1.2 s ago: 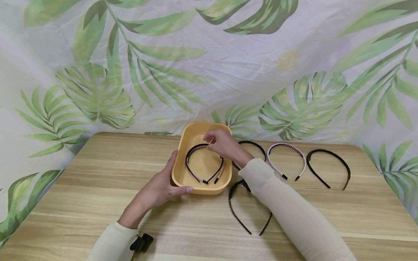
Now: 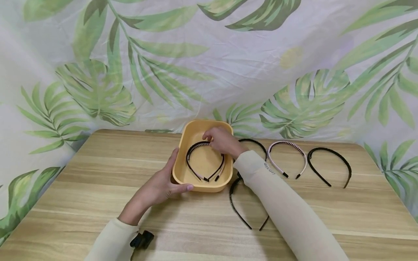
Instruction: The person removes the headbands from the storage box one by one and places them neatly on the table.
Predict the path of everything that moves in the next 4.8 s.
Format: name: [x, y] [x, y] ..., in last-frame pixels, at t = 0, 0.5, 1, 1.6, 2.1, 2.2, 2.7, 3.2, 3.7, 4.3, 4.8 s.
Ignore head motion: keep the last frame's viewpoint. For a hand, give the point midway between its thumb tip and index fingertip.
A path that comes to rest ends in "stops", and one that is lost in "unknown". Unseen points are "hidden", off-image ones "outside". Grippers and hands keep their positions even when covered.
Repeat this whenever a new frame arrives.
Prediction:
black toothed headband: [205, 160] [205, 161] [203, 159] [203, 159] [203, 158] [203, 158] [203, 157] [203, 155] [207, 153] [214, 153] [227, 156]
right hand: [200, 141] [202, 140] [199, 139] [198, 138] [197, 138] [197, 138] [196, 137] [199, 134] [203, 131] [210, 130] [222, 133]

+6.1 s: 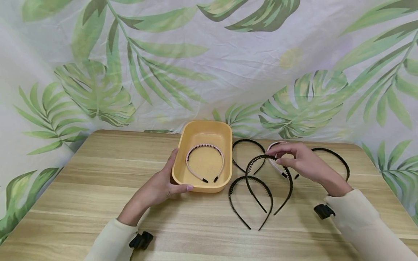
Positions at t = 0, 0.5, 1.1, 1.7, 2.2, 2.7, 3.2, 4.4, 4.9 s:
black toothed headband: [269, 182] [285, 193] [294, 201] [297, 206] stops
right hand: [262, 157] [276, 167] [284, 176] [287, 181] [288, 183] [287, 183] [287, 182] stops

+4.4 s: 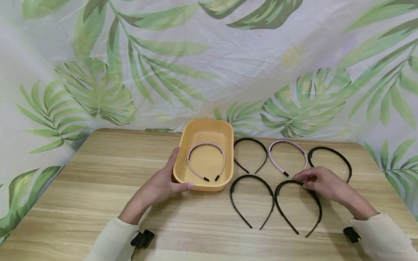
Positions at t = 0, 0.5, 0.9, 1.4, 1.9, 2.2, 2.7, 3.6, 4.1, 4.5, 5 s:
right hand: [288, 181] [288, 178] [288, 175] [281, 168] [269, 159] [260, 157] [243, 154] [216, 146] [205, 143] [200, 143] [198, 141]

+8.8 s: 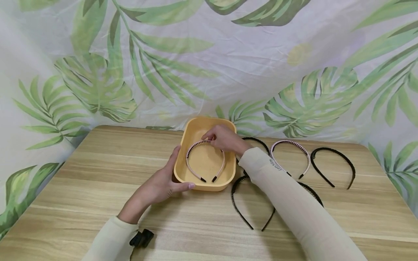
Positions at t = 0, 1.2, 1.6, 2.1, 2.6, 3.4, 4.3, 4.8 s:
pink headband with black tips: [205, 160] [205, 160] [205, 160] [204, 157] [208, 153] [219, 152] [255, 163] [276, 174]
right hand: [200, 140] [199, 139] [199, 139] [199, 136] [203, 132] [216, 129] [250, 139] [271, 148]

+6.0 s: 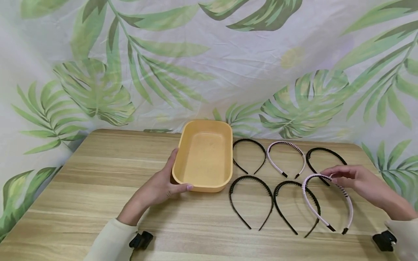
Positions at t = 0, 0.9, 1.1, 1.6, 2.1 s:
pink headband with black tips: [328, 201] [347, 211] stops
right hand: [317, 175] [332, 185] stops

